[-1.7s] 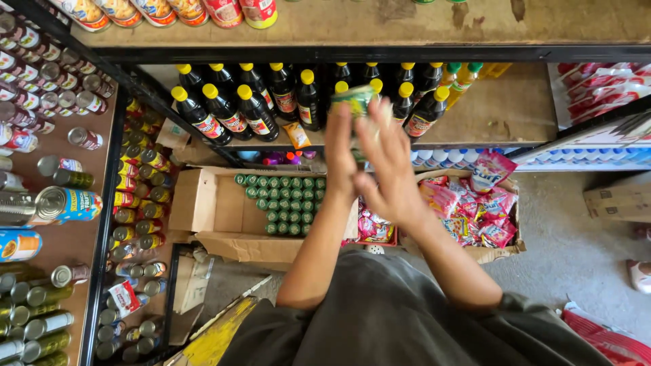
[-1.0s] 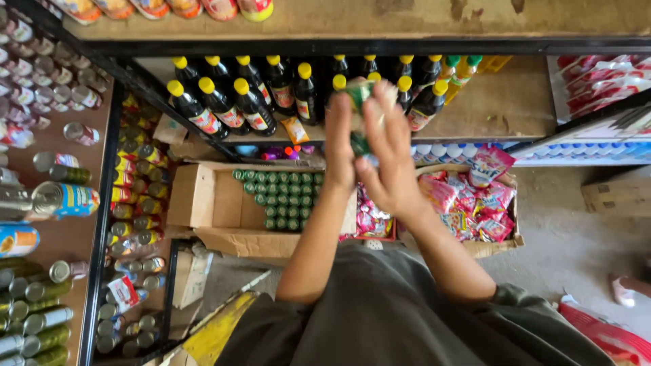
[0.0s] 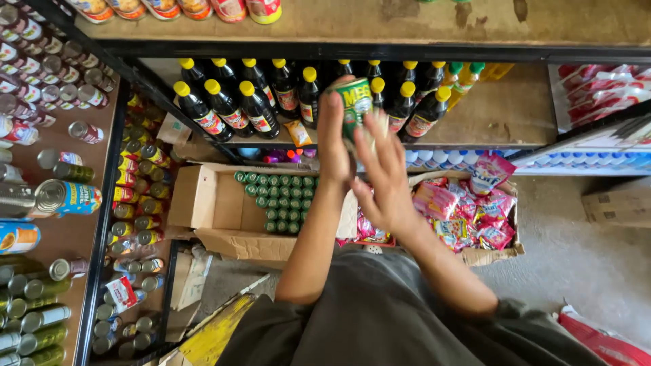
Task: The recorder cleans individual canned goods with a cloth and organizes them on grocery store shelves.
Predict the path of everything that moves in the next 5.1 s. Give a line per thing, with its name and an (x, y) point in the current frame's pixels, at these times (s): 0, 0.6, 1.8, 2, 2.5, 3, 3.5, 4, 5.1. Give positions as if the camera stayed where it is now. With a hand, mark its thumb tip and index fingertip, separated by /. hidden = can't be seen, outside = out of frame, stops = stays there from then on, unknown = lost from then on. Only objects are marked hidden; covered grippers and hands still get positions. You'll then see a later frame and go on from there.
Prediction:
green sardine can: (356, 110) (365, 114) (377, 135) (367, 123) (384, 126) (412, 140) (430, 142) (426, 135) (382, 120)
small white cloth: (375, 126) (384, 133) (416, 112) (393, 136) (417, 115) (444, 119) (463, 117) (465, 117) (411, 150)
left hand: (336, 97)/(347, 79) (346, 105)/(358, 85) (370, 124)/(380, 102) (366, 116)/(368, 105) (383, 116)/(384, 104) (413, 127)/(411, 114) (437, 122)/(440, 109) (432, 129)/(436, 121) (391, 119)/(373, 97)
right hand: (353, 187)/(355, 133) (360, 189)/(363, 139) (386, 178)/(391, 116) (377, 191)/(378, 135) (397, 174)/(399, 116) (429, 164)/(440, 97) (442, 162)/(459, 98) (439, 168)/(460, 105) (393, 196)/(402, 144)

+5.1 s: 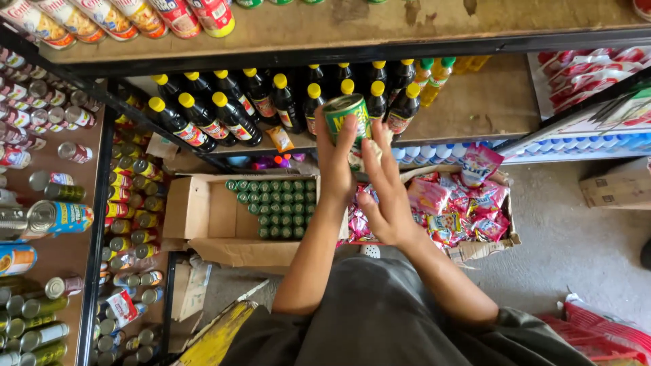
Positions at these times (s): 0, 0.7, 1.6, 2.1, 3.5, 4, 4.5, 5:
green sardine can: (348, 122) (368, 134) (360, 134) (377, 139) (429, 154) (449, 143) (443, 138) (473, 104)
small white cloth: (372, 149) (380, 151) (364, 158) (391, 148) (465, 171) (459, 172) (486, 155) (536, 144)
left hand: (354, 120)/(338, 99) (350, 113)/(383, 118) (342, 114)/(367, 121) (356, 115)/(390, 124) (408, 130)/(432, 138) (424, 121)/(456, 129) (428, 119)/(445, 123) (483, 88)/(457, 71)
right hand: (360, 196)/(363, 144) (367, 158)/(369, 157) (365, 160)/(362, 163) (393, 149)/(389, 156) (472, 172)/(468, 176) (463, 176)/(460, 179) (487, 157)/(488, 161) (545, 140)/(518, 152)

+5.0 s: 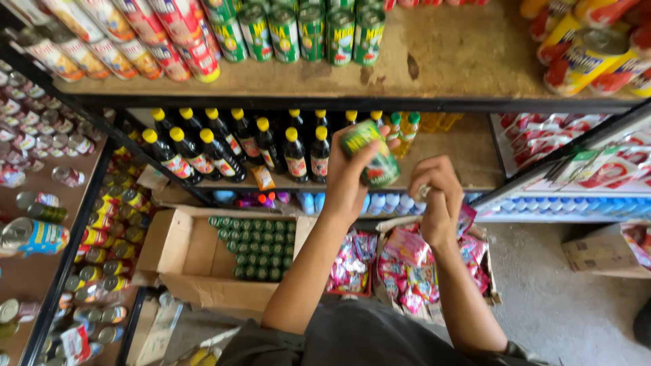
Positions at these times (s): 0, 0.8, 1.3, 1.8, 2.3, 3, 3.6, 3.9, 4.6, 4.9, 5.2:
green sardine can: (370, 154) outside outside outside hidden hidden hidden hidden hidden hidden hidden
green sardine can: (214, 221) (214, 221) (214, 221) (214, 221) (214, 221) (214, 221) (214, 221) (159, 237) (200, 226) (237, 205) (297, 218)
small white cloth: (423, 190) outside outside (361, 101) (271, 224) (250, 243) (259, 223) (260, 217) (216, 210) (246, 209) hidden
left hand: (377, 141)/(364, 129) (343, 88)/(329, 58) (346, 92)/(330, 61) (350, 132)/(334, 104) (267, 230)/(255, 225) (213, 276)/(205, 270) (229, 247)/(217, 239) (230, 245)/(215, 239) (210, 222)/(216, 216) (230, 201)/(238, 192) (285, 207)/(291, 192)
right hand: (429, 187)/(410, 197) outside outside (342, 90)/(335, 96) (266, 211)/(254, 209) (246, 239)/(240, 230) (259, 226)/(253, 214) (259, 220)/(255, 210) (221, 217)/(210, 220) (250, 247)/(242, 218) (277, 242)/(277, 191)

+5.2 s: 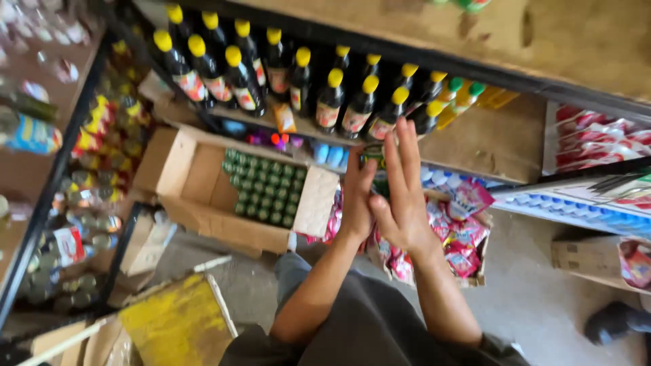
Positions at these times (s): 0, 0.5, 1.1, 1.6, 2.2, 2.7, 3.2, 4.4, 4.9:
green sardine can: (374, 169) (414, 182) (398, 178) (397, 170) (394, 188) (384, 190) (384, 189) (360, 160) (296, 142)
small white cloth: hidden hidden hidden hidden (408, 181) (412, 180) (409, 185) (373, 165) (290, 121)
left hand: (376, 156)/(377, 136) (407, 226)/(406, 156) (408, 170)/(413, 155) (392, 170)/(393, 147) (400, 177)/(412, 170) (390, 183)/(405, 167) (385, 178)/(399, 161) (350, 157)/(353, 132) (285, 123)/(299, 104)
right hand: (373, 201)/(385, 136) (408, 243)/(437, 169) (366, 275)/(391, 216) (373, 277)/(390, 216) (392, 244)/(411, 180) (381, 236)/(402, 173) (375, 240)/(394, 178) (344, 218)/(355, 162) (264, 177)/(279, 118)

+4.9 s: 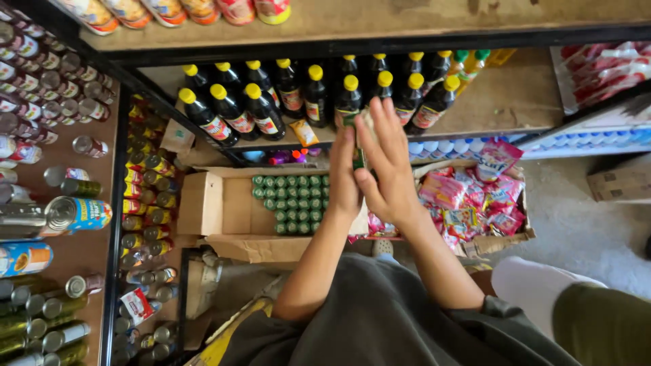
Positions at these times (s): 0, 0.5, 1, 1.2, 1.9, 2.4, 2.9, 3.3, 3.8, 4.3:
green sardine can: (357, 140) (325, 136) (320, 131) (311, 120) (329, 134) (318, 134) (310, 129) (322, 137) (307, 131) (315, 126)
small white cloth: (367, 120) (329, 110) (315, 109) (308, 143) (331, 110) (321, 125) (315, 143) (314, 127) (309, 137) (313, 148)
left hand: (351, 126)/(352, 106) (326, 126)/(338, 108) (322, 123)/(323, 102) (300, 128)/(310, 105) (325, 122)/(339, 100) (319, 133)/(322, 105) (294, 124)/(311, 111) (317, 138)/(317, 116) (292, 129)/(320, 122) (304, 131)/(312, 104)
right hand: (358, 175)/(355, 121) (316, 169)/(320, 108) (303, 168)/(309, 106) (300, 190)/(298, 139) (315, 170)/(322, 110) (311, 185)/(311, 128) (306, 197)/(304, 144) (304, 181)/(301, 127) (301, 189)/(298, 137) (306, 200)/(302, 152)

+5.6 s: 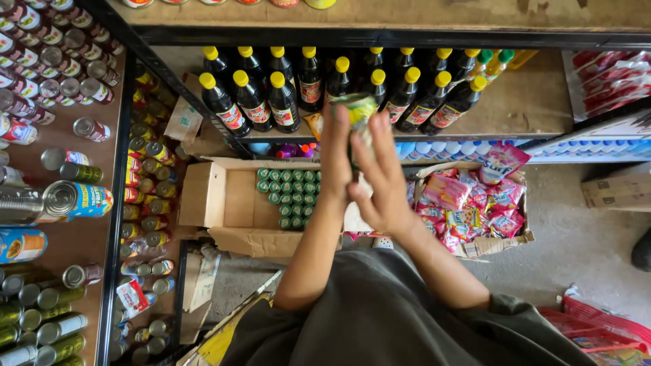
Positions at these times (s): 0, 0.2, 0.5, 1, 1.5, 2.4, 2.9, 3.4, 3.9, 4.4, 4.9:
green sardine can: (356, 120) (357, 123) (354, 119) (346, 123) (353, 126) (355, 119) (349, 124) (374, 138) (381, 144) (375, 135) (380, 142)
small white cloth: (366, 137) (364, 145) (365, 139) (361, 148) (360, 161) (366, 145) (368, 157) (418, 113) (393, 126) (400, 145) (398, 156)
left hand: (352, 115)/(356, 97) (343, 117)/(354, 117) (340, 114)/(355, 99) (344, 104)/(327, 96) (328, 112)/(344, 95) (352, 117)/(356, 87) (336, 113)/(337, 103) (399, 152)/(372, 114) (394, 162)/(383, 121) (386, 146)/(378, 112) (401, 150)/(387, 123)
right hand: (353, 188)/(353, 137) (354, 189)/(351, 146) (353, 190)/(352, 139) (352, 195)/(348, 148) (353, 208)/(349, 165) (353, 194)/(352, 145) (357, 205)/(355, 156) (420, 126)/(427, 84) (402, 134)/(393, 132) (400, 144)/(390, 149) (391, 152)/(383, 145)

